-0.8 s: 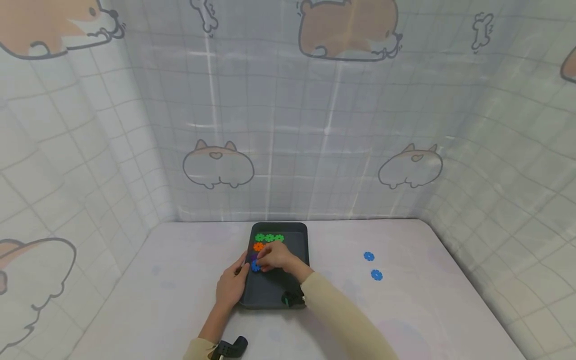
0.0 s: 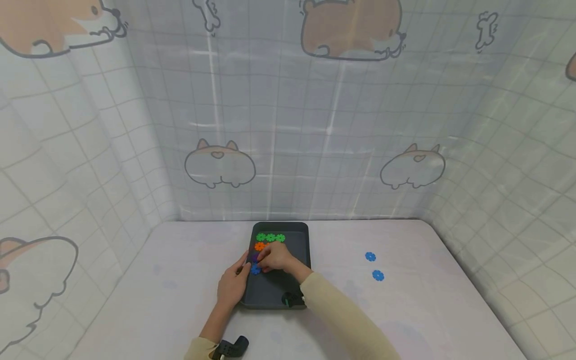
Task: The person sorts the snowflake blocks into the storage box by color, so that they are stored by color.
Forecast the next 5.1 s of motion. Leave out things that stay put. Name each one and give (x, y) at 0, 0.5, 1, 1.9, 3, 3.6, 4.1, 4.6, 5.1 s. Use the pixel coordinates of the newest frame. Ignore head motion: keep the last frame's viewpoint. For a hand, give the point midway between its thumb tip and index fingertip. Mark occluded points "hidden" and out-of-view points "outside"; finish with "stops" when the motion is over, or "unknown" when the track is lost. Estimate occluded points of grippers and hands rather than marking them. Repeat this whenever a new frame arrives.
blue snowflake block: (378, 275) (378, 275) (378, 275) hidden (379, 275) (372, 277) (350, 276) (326, 272) (299, 274)
right hand: (248, 266) (249, 267) (269, 252) (349, 270) (372, 278) (366, 278) (343, 275) (318, 272) (291, 274)

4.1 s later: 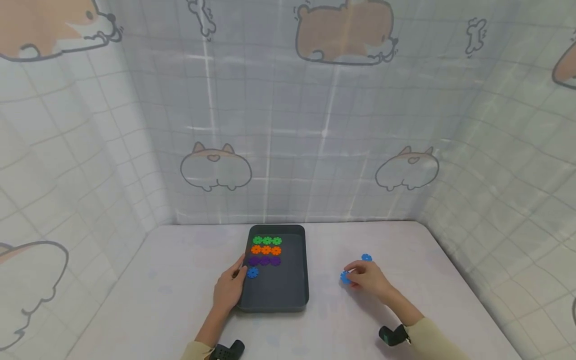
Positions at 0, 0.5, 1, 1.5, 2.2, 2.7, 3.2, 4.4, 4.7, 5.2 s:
blue snowflake block: (346, 278) (322, 274) (296, 276) (275, 277) (266, 267) (265, 265) (265, 267) stops
right hand: (339, 276) (314, 274) (287, 276) (265, 276) (256, 265) (256, 263) (255, 265) (255, 270) (256, 270) (258, 259)

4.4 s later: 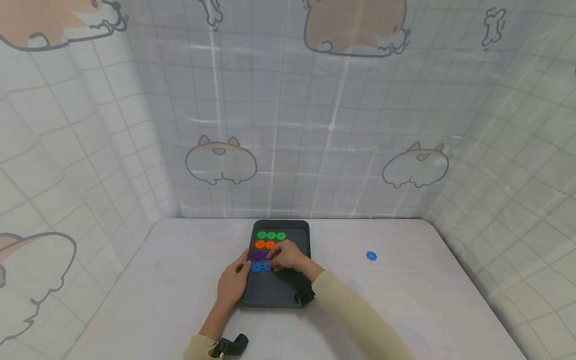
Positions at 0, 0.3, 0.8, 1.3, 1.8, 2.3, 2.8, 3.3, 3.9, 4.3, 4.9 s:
blue snowflake block: (371, 256) (371, 256) (371, 256) (371, 256) (371, 256) (371, 256) (371, 256) (372, 255) (371, 256) (370, 257) (348, 257)
right hand: (259, 265) (260, 265) (262, 255) (292, 239) (326, 240) (347, 242) (360, 248) (363, 253) (366, 258) (365, 261) (340, 254)

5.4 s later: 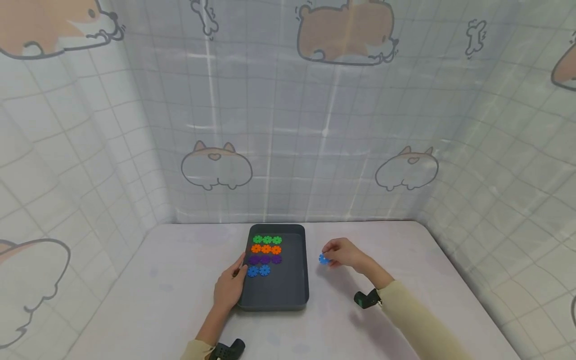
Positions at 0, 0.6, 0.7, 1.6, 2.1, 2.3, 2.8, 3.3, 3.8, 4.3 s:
blue snowflake block: (324, 259) (307, 264) (304, 265) (282, 268) (277, 267) stops
right hand: (316, 257) (299, 262) (296, 263) (274, 267) (268, 266) (269, 267) (268, 267) (268, 268) stops

